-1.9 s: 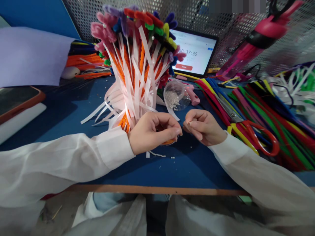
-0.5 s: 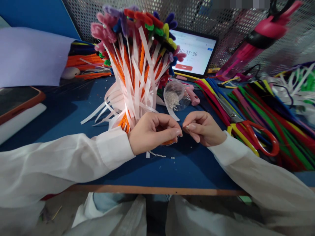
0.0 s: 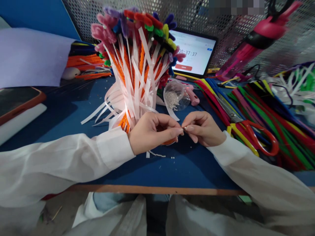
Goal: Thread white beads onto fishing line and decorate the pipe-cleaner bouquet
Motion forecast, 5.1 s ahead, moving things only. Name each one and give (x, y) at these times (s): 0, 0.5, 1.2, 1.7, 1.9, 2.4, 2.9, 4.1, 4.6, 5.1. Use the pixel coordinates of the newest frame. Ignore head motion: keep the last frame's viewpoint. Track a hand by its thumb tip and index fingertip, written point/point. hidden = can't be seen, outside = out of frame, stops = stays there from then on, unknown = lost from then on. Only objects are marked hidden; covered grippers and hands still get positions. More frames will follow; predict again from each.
small white bead: hidden hidden hidden hidden hidden hidden (187, 115) (186, 121) stops
left hand: (192, 135)/(180, 134) (192, 133)/(182, 133) (193, 134)/(182, 133) (190, 133)/(181, 134) (190, 134)/(181, 133) (190, 134)/(181, 134) (189, 132)/(180, 131) (184, 133)/(182, 137) (193, 135)/(182, 137) (193, 133)/(182, 137)
right hand: (184, 128)/(182, 126) (183, 128)/(182, 125) (183, 127)/(183, 126) (179, 111)/(179, 109) (179, 109)/(178, 107) (179, 108)/(178, 108) (185, 111)/(184, 117) (185, 117)/(183, 123) stops

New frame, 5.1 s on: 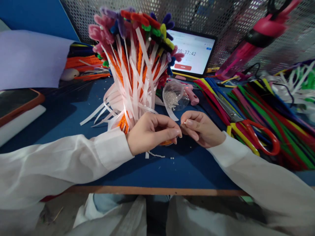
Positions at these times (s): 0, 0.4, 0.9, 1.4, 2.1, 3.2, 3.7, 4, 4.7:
left hand: (191, 133)/(180, 137) (190, 132)/(179, 133) (190, 134)/(180, 134) (187, 135)/(181, 132) (185, 130)/(184, 128) (190, 134)/(179, 132) stops
right hand: (183, 119)/(182, 125) (183, 119)/(181, 125) (182, 124)/(180, 125) (181, 125)/(180, 124) (182, 126)/(183, 125) (177, 108)/(176, 107) (179, 106)/(178, 107) (180, 105)/(181, 106) (178, 111)/(179, 111)

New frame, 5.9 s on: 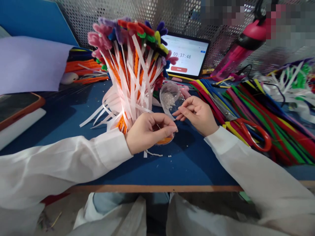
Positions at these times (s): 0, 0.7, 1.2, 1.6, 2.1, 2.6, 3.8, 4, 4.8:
right hand: (177, 107)/(182, 109) (181, 113)/(182, 114) (187, 118)/(185, 119) (191, 116)/(189, 119) (187, 115)/(186, 120) (181, 120)/(180, 122) (183, 121)/(182, 122) stops

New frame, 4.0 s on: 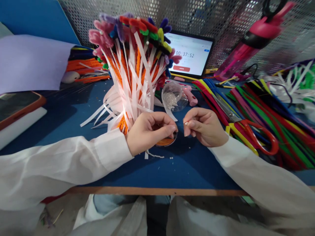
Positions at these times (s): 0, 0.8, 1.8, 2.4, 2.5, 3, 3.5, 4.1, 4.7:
small white bead: (187, 123) (186, 125) (183, 126) (182, 128) (182, 128) hidden hidden hidden hidden
left hand: (184, 133)/(175, 131) (188, 134)/(178, 134) (188, 134)/(182, 135) (187, 137)/(178, 134) (188, 138)/(179, 134) (187, 134)/(181, 132) (181, 133)/(180, 132) stops
right hand: (185, 123)/(184, 123) (185, 124)/(184, 124) (182, 127)/(182, 125) (182, 129)/(181, 127) (181, 130)/(181, 127) (180, 129)/(180, 128) (180, 130)/(176, 132) (185, 110)/(183, 110) (181, 108)/(178, 108)

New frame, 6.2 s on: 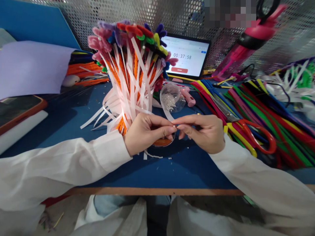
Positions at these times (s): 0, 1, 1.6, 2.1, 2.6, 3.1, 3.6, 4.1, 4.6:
fishing line strung with white beads: (155, 157) (155, 157) (155, 157) (155, 157) (155, 157) (163, 155) (165, 146) (179, 142) (179, 143)
left hand: (182, 132)/(176, 132) (184, 135)/(178, 135) (185, 133)/(177, 135) (179, 129)/(177, 132) (179, 130)/(178, 134) (180, 132)/(177, 135) (177, 133)/(175, 138) (175, 129)/(176, 129) (183, 133)/(176, 123)
right hand: (177, 126)/(171, 124) (175, 126)/(174, 128) (178, 123)/(176, 126) (188, 119)/(173, 110) (194, 106)/(190, 112) (223, 79)/(226, 87) (235, 75)/(235, 83) (222, 85)/(223, 94) (173, 124)/(171, 126)

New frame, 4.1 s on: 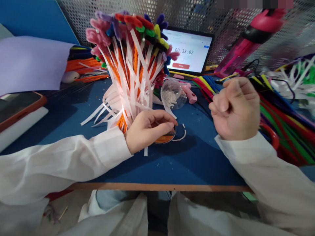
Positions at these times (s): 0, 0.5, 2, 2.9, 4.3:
left hand: (176, 125)/(177, 126) (185, 129)/(178, 119) (183, 129)/(176, 128) (184, 132)/(176, 128) (180, 124)/(173, 126)
right hand: (226, 79)/(227, 89) (174, 120)/(173, 123) (176, 106)/(174, 103) (179, 105)/(177, 104) (180, 113)/(179, 115)

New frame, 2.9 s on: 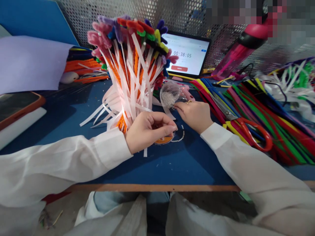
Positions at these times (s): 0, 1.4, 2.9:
small white bead: hidden (180, 117) (177, 123)
left hand: (183, 133)/(175, 129) (180, 125)/(172, 128) (180, 132)/(175, 129)
right hand: (178, 106)/(175, 106) (179, 115)/(178, 117) (176, 123)/(176, 123)

